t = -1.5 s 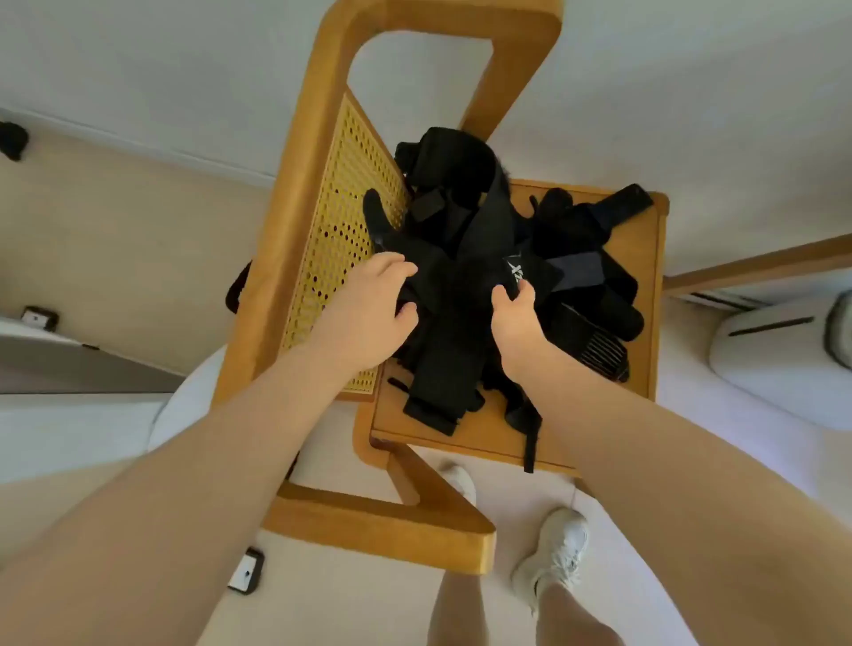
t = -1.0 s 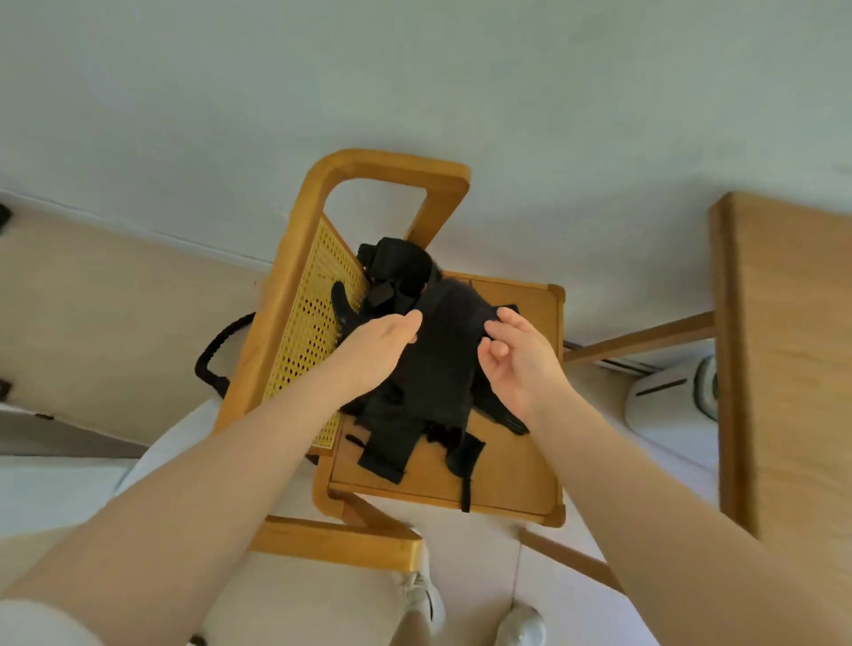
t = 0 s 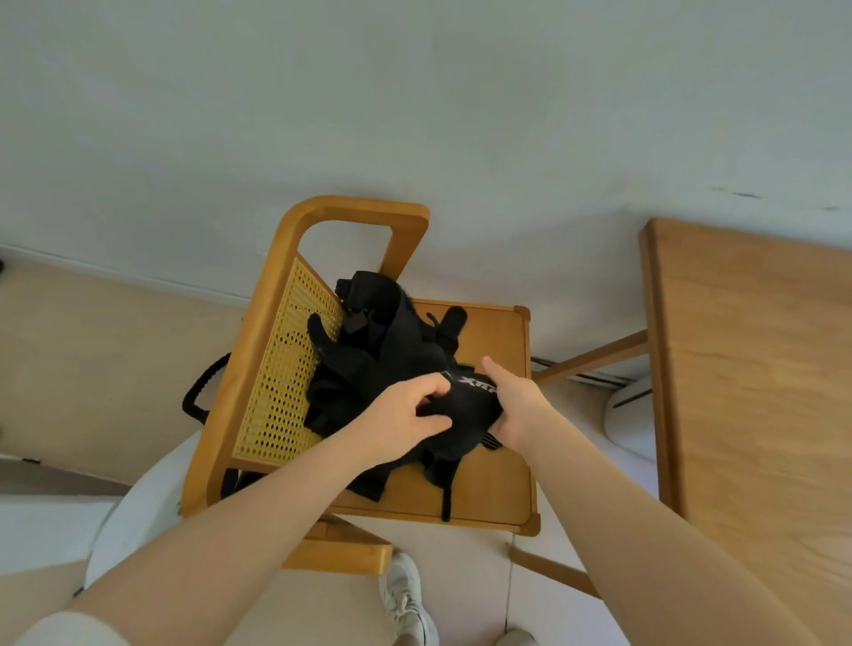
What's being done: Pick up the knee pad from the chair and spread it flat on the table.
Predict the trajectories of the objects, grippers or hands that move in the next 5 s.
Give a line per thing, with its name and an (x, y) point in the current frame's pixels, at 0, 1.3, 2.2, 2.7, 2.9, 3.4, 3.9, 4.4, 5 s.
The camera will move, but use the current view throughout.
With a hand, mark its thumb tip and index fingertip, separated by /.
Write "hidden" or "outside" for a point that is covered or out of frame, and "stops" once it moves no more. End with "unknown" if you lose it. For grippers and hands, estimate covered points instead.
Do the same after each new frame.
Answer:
black XTEP knee pad strap: (463, 413) (481, 417) (838, 562) outside outside (793, 426) (735, 399) (745, 424) (745, 424)
left hand: (450, 417)/(457, 396) (435, 354)/(430, 345) (810, 401)/(830, 340) outside outside (792, 274)/(760, 222) (729, 324)/(727, 275) (719, 319)/(713, 280) (507, 370)/(496, 336)
right hand: (472, 364)/(469, 380) (494, 376)/(490, 376) outside/(772, 386) outside outside (819, 345)/(816, 338) (747, 319)/(757, 301) (703, 380)/(736, 337) (558, 399)/(548, 373)

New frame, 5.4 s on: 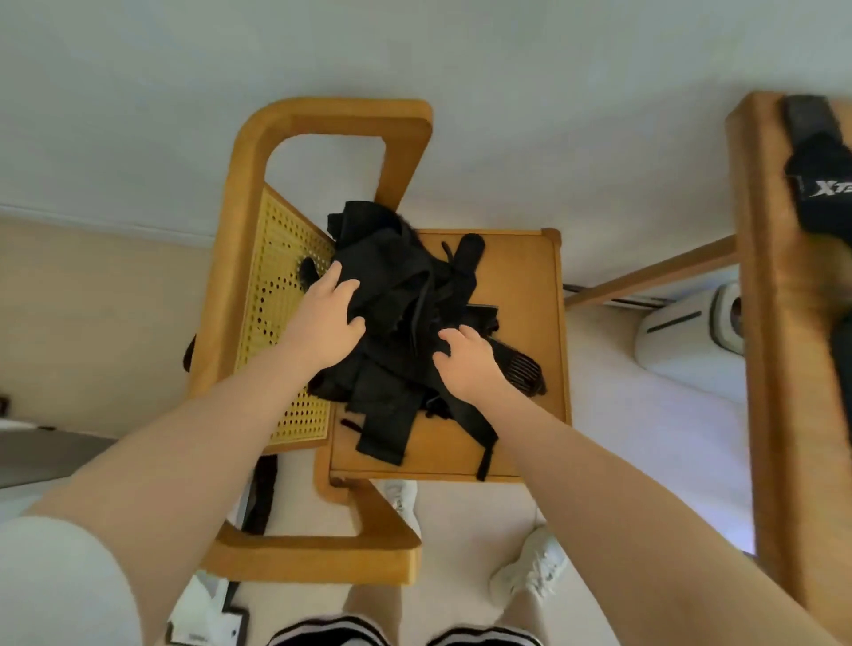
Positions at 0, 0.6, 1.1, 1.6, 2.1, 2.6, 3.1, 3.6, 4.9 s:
black XTEP knee pad strap: (383, 273) (375, 274) (386, 207) (621, 281) (586, 381) (795, 602) outside outside outside
left hand: (361, 312)/(353, 271) (369, 269)/(356, 250) (364, 181)/(386, 142) (504, 58)/(554, 232) (591, 237)/(626, 194) (799, 282)/(830, 253) outside outside outside
right hand: (436, 348)/(440, 328) (391, 283)/(402, 282) (458, 170)/(446, 168) (702, 210)/(697, 190) (693, 294)/(711, 252) outside/(803, 542) outside outside outside

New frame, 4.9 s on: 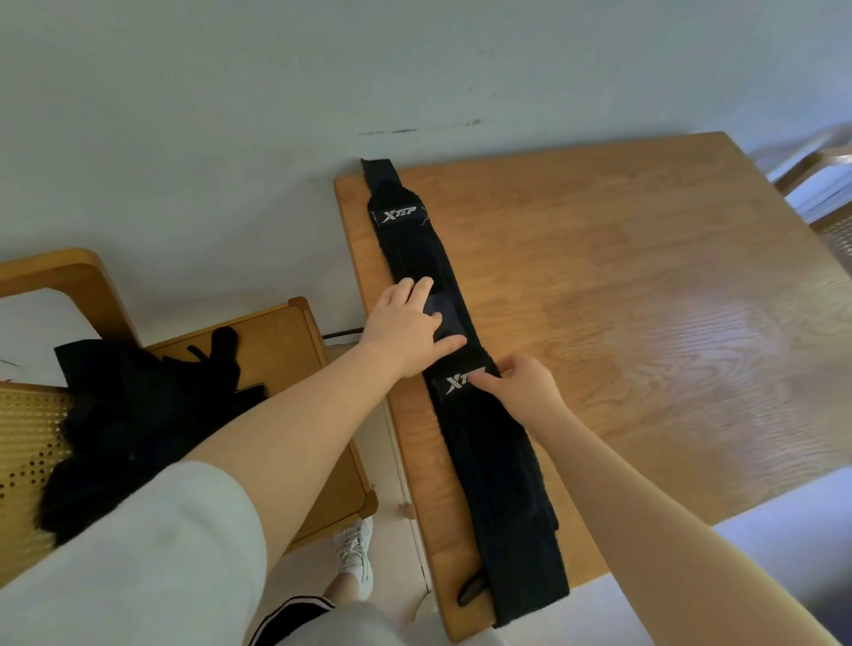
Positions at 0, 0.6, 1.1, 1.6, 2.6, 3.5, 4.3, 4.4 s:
black XTEP knee pad strap: (499, 473) (490, 480) (437, 488) stops
black XUEYING knee pad strap: hidden hidden hidden hidden (156, 449) (37, 386) outside outside
left hand: (464, 335)/(441, 312) (507, 453)/(485, 402) (474, 464)/(460, 394) (262, 457)/(263, 412) (99, 475)/(99, 448) (44, 374)/(37, 365) (481, 420)/(473, 281) (583, 366)/(619, 238)
right hand: (468, 373)/(492, 376) (515, 482)/(539, 466) (479, 486)/(483, 440) (326, 433)/(323, 408) (155, 428)/(161, 425) (73, 369)/(51, 346) (629, 515)/(599, 552) (737, 493)/(735, 549)

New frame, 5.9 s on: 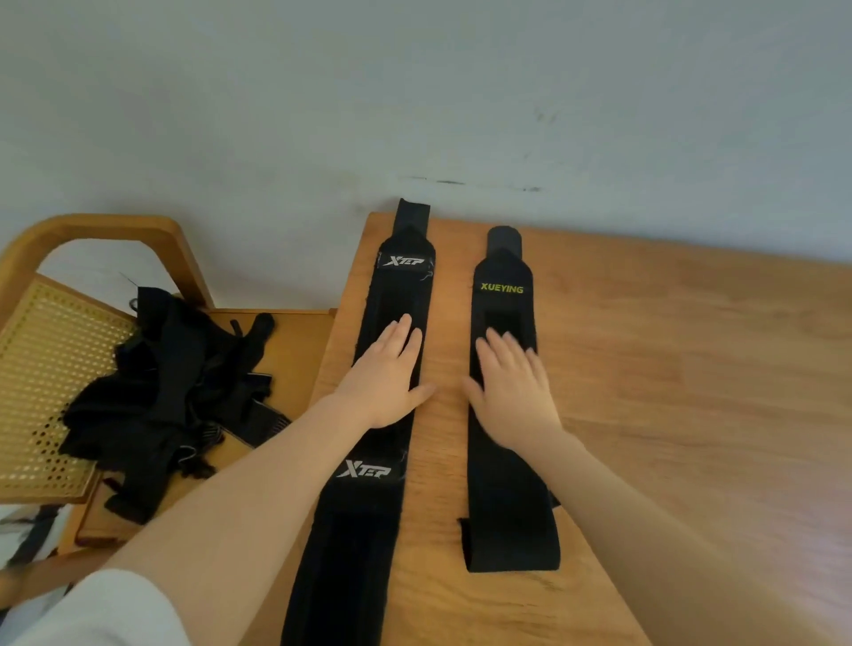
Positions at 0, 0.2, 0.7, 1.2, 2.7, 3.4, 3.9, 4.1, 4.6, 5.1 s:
black XUEYING knee pad strap: (506, 433) (496, 410) (496, 387) (494, 405) hidden hidden (481, 358) stops
black XUEYING knee pad strap: (176, 360) (176, 360) (176, 360) (176, 360) (176, 360) (166, 351) (3, 351) outside outside outside
left hand: (437, 382)/(418, 320) (438, 377)/(420, 318) (474, 440)/(487, 392) (471, 487)/(488, 394) outside (68, 340)/(89, 318) outside/(30, 293) outside outside unknown
right hand: (465, 367)/(481, 322) (460, 350)/(477, 303) (509, 463)/(510, 449) (512, 556)/(535, 480) (128, 418)/(117, 431) (166, 343)/(196, 341) outside/(14, 285) outside outside outside

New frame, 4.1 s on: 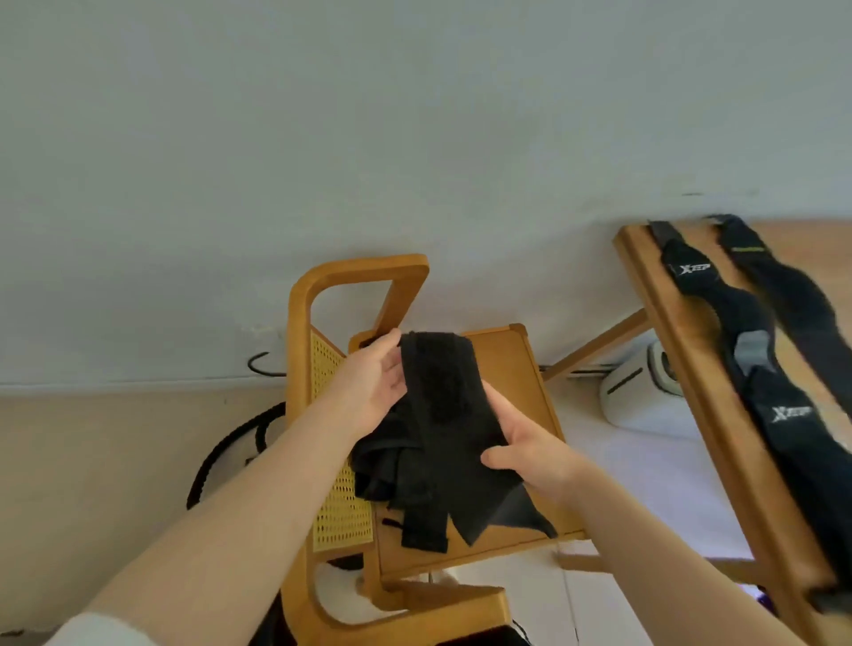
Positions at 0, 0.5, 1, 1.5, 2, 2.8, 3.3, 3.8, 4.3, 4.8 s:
black XUEYING knee pad strap: (459, 433) (651, 553) outside outside outside outside outside outside outside outside
left hand: (401, 330)/(414, 332) (667, 503)/(744, 458) outside outside outside (781, 332)/(769, 288) (817, 348)/(782, 297) (818, 351)/(776, 296) (818, 349)/(779, 293) outside
right hand: (470, 461)/(448, 378) (751, 457)/(686, 439) outside outside outside (811, 318)/(797, 321) (810, 338)/(804, 311) outside outside outside

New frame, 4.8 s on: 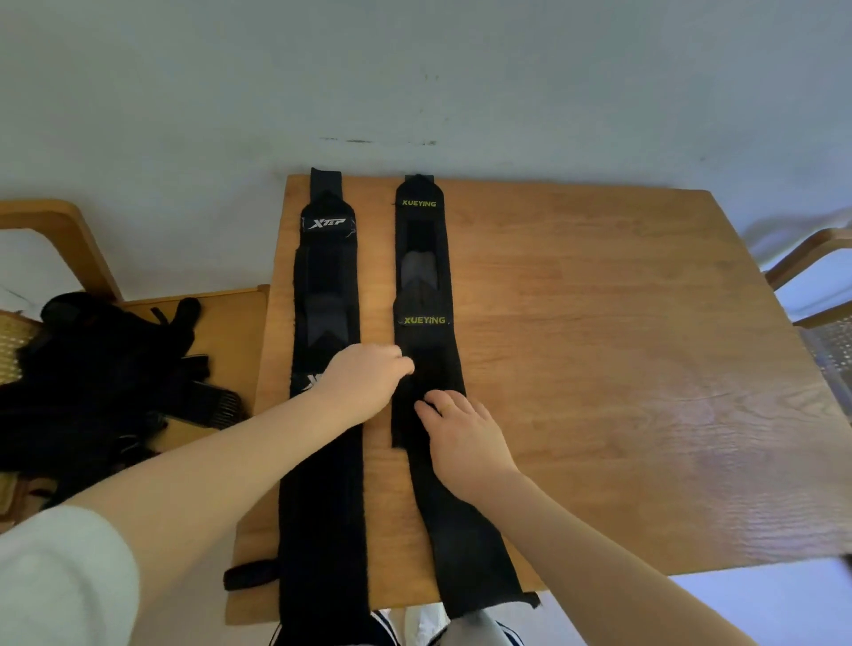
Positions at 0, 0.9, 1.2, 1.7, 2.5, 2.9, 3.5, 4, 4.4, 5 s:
black XUEYING knee pad strap: (437, 420) (453, 400) stops
black knee pad strap with white CYO logo: hidden hidden hidden (74, 366) (88, 353) outside outside outside outside outside
left hand: (400, 364)/(418, 354) (74, 456)/(95, 412) outside outside/(3, 333) (52, 401)/(63, 386) outside outside outside outside outside
right hand: (430, 430)/(416, 391) (128, 434)/(124, 426) (33, 413)/(32, 412) (105, 363)/(109, 368) (107, 339)/(118, 341) outside outside outside outside outside

